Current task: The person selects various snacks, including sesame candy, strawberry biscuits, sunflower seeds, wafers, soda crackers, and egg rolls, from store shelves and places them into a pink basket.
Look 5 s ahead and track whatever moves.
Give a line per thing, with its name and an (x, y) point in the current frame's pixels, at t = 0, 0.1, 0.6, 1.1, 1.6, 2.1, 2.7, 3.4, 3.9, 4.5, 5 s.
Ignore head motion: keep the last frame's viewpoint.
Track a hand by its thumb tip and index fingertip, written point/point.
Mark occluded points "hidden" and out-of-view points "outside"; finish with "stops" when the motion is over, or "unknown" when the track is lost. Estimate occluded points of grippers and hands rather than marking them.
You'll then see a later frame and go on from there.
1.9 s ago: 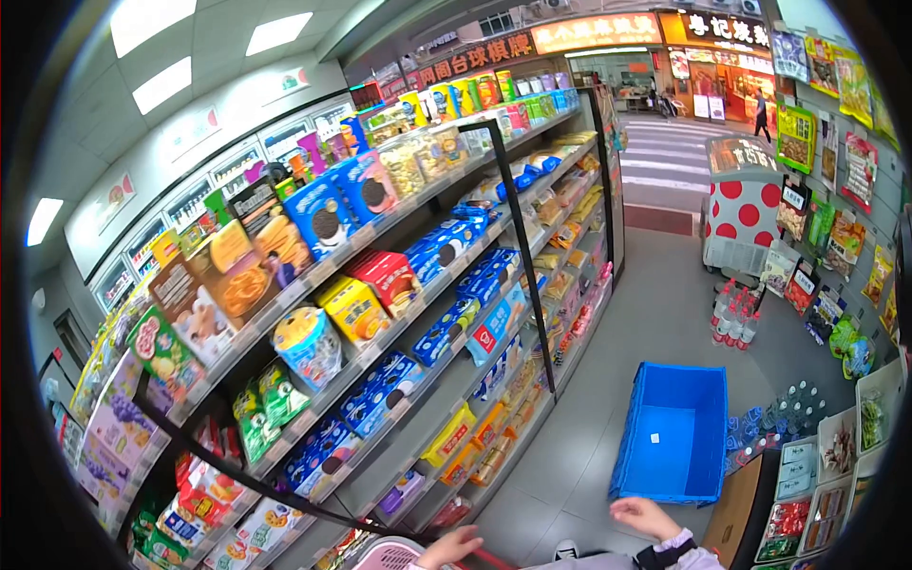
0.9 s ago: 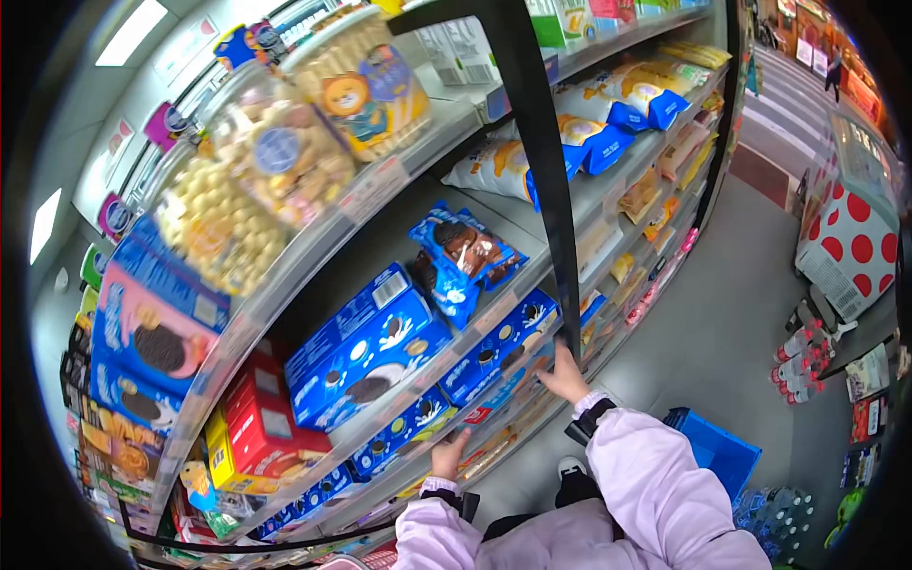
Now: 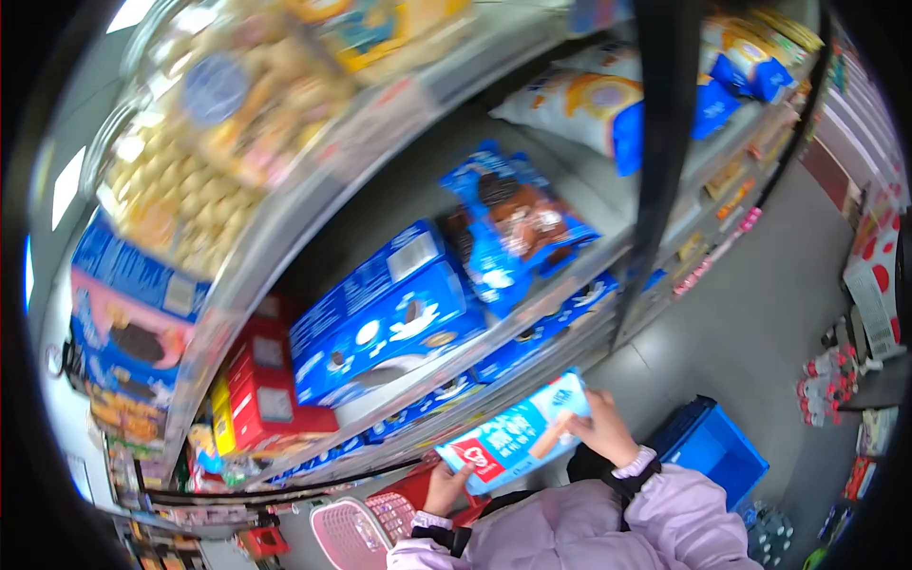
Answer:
light blue wafer pack: (516, 433) (517, 455) (470, 510) outside outside outside outside (298, 524) (295, 489) hidden hidden
left hand: (472, 465)/(472, 460) (475, 483)/(476, 477) (415, 533)/(423, 520) outside outside outside outside (277, 533)/(280, 529) (275, 495)/(276, 488) (282, 486)/(284, 480) (282, 490)/(283, 483)
right hand: (573, 421)/(582, 395) (572, 441)/(581, 418) (534, 506)/(541, 482) outside outside outside outside (303, 532)/(307, 522) (292, 493)/(291, 484) (307, 470)/(308, 461) (305, 476)/(305, 469)

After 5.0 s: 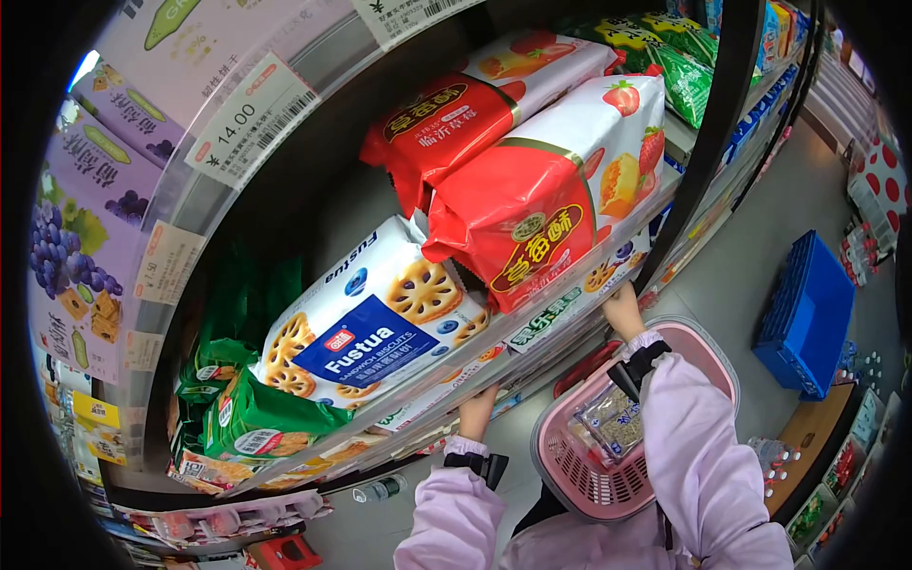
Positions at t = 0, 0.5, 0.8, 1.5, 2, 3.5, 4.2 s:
left hand: (499, 380)/(488, 368) (501, 381)/(492, 368) (497, 388)/(482, 375) (506, 560)/(503, 547) (400, 527)/(402, 517) (423, 535)/(431, 525) (601, 527)/(608, 513)
right hand: (597, 290)/(598, 273) (617, 302)/(621, 276) (623, 312)/(626, 279) (620, 535)/(609, 522) (461, 546)/(458, 532) (470, 556)/(469, 542) (663, 517)/(660, 504)

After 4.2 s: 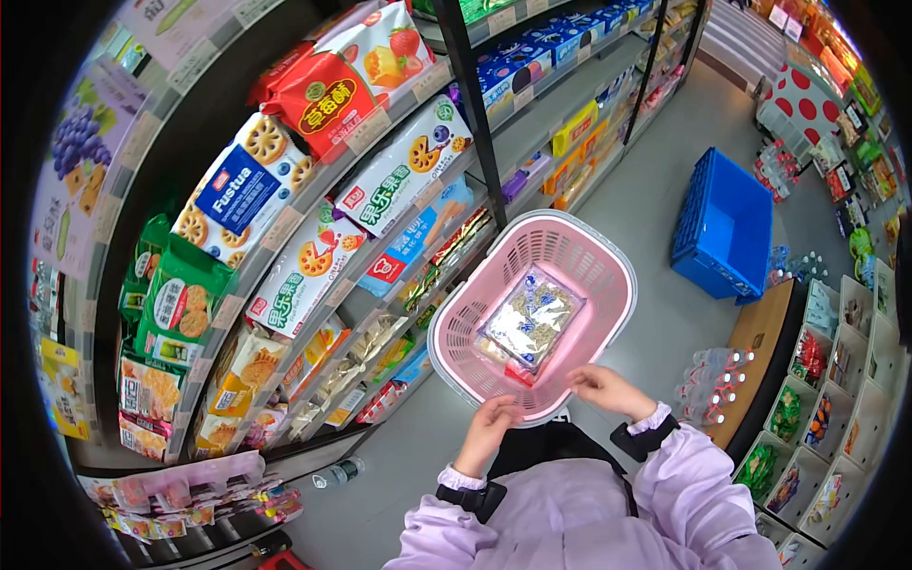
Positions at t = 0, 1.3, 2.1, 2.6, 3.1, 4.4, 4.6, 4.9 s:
silver sesame candy bag with blue lettering: (533, 316) (529, 316) (577, 317) (651, 405) (789, 287) (679, 41) (663, 29) (649, 19)
left hand: (510, 413)/(514, 399) (507, 360)/(505, 358) (527, 356)/(526, 343) (595, 423)/(595, 413) (738, 301)/(730, 298) (647, 68)/(641, 68) (636, 63)/(633, 61) (621, 47)/(613, 44)
right hand: (574, 391)/(568, 380) (552, 298)/(558, 295) (629, 312)/(624, 313) (695, 392)/(687, 388) (796, 310)/(789, 312) (697, 79)/(689, 77) (675, 57)/(666, 51) (646, 41)/(638, 34)

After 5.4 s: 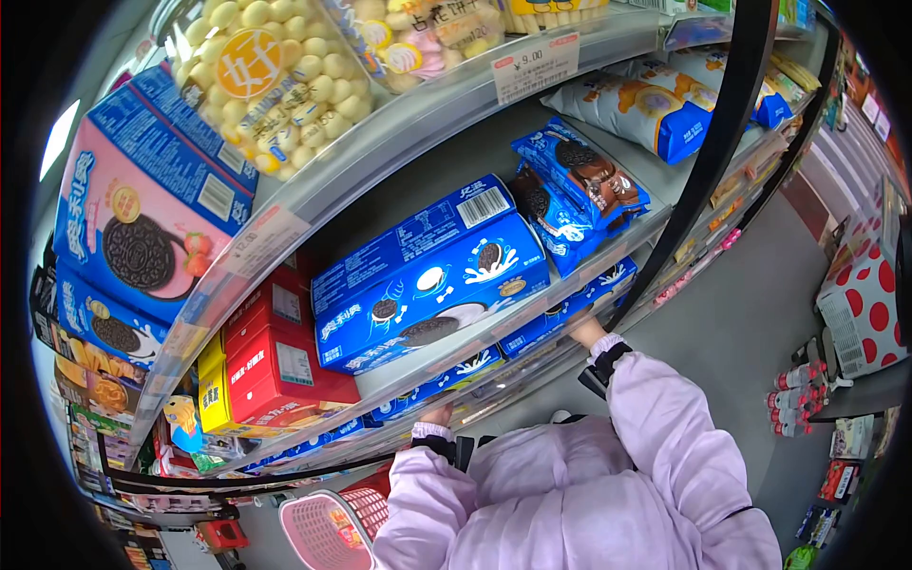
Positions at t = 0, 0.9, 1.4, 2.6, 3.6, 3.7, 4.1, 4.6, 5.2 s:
red soda cracker pack: (351, 536) (351, 536) (351, 536) (351, 536) (348, 535) (355, 532) (359, 533) (328, 534) outside
left hand: (443, 393)/(443, 382) (476, 377)/(477, 371) (431, 489)/(432, 469) outside/(325, 565) (340, 537)/(345, 536) (344, 535)/(348, 536) (350, 533)/(352, 530) (324, 540)/(326, 534) outside
right hand: (553, 318)/(553, 307) (580, 312)/(577, 300) (538, 459)/(536, 446) outside (345, 538)/(349, 534) (356, 537)/(362, 534) (351, 538)/(359, 534) (330, 540)/(335, 535) outside

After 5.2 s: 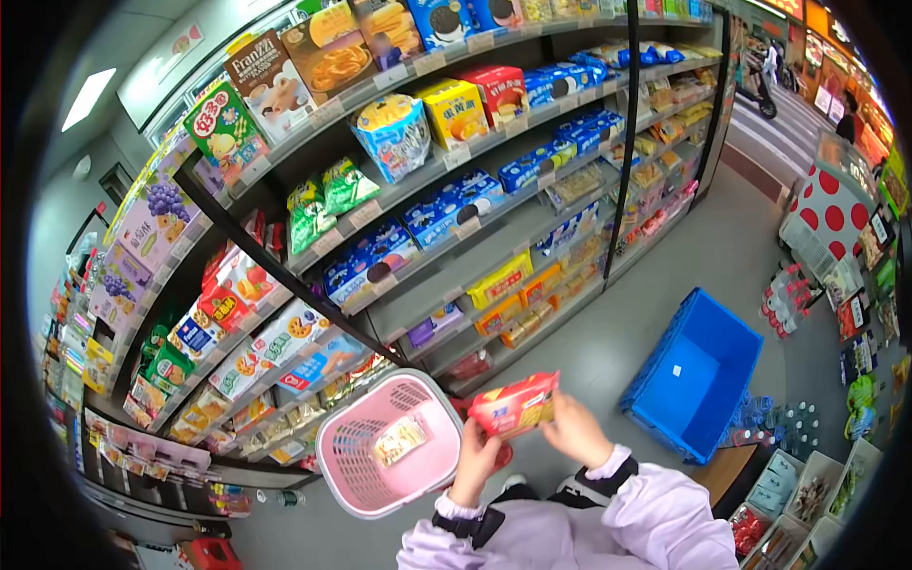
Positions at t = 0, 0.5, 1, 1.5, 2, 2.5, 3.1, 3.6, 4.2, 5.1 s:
red soda cracker pack: (513, 406) (534, 308) (518, 241) (514, 238) (510, 235) stops
clear pack of yellow pastries: (400, 439) (400, 439) (400, 439) (400, 439) (400, 439) (400, 439) (400, 439) (400, 439) (396, 441) (363, 441)
left hand: (499, 436)/(489, 412) (518, 342)/(508, 319) (510, 272)/(495, 255) (505, 240)/(503, 240) (496, 241)/(494, 242) (507, 305)/(500, 298) (416, 486)/(412, 474) (378, 474)/(376, 469) (379, 452)/(376, 460) (349, 463)/(355, 465)
right hand: (544, 425)/(555, 391) (566, 316)/(570, 290) (543, 250)/(543, 226) (534, 232)/(530, 214) (542, 235)/(535, 222) (562, 277)/(554, 272) (444, 460)/(438, 452) (407, 451)/(405, 442) (411, 431)/(422, 427) (381, 430)/(391, 422)

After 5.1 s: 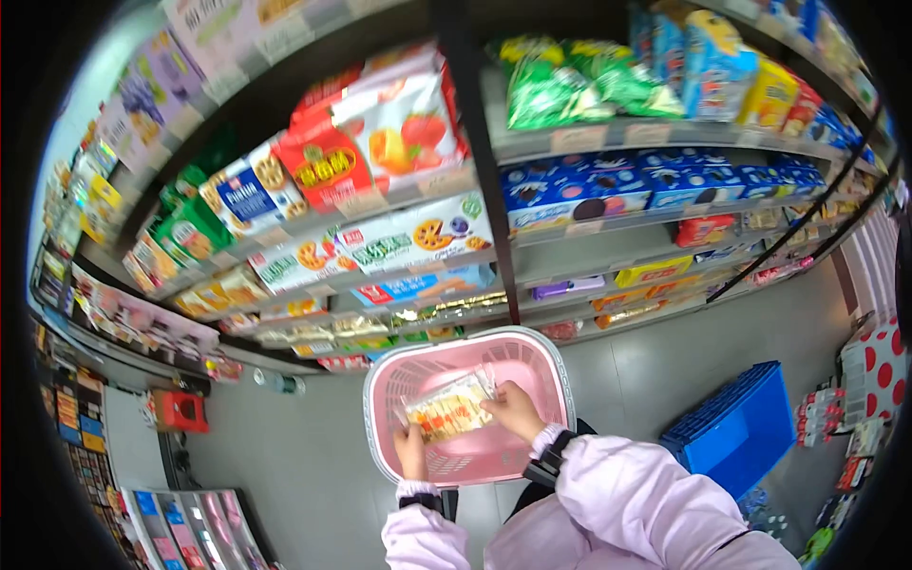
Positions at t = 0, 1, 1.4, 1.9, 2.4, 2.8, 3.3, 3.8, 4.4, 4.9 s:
clear pack of yellow pastries: (449, 408) hidden hidden (607, 253) (589, 249) (589, 249) (589, 249) (589, 249) (589, 249) hidden
left hand: (414, 426)/(420, 429) (582, 241)/(572, 239) (568, 254)/(564, 254) (577, 251)/(566, 241) (563, 414)/(559, 385) (449, 547)/(453, 517) outside/(422, 568) (301, 556)/(305, 540) (232, 460)/(237, 449) (244, 366)/(248, 362)
right hand: (483, 405)/(496, 398) (639, 242)/(635, 232) (636, 241)/(634, 228) (642, 252)/(640, 240) (630, 386)/(622, 373) (487, 563)/(486, 540) outside outside/(348, 562) (261, 475)/(265, 466) (270, 361)/(279, 348)

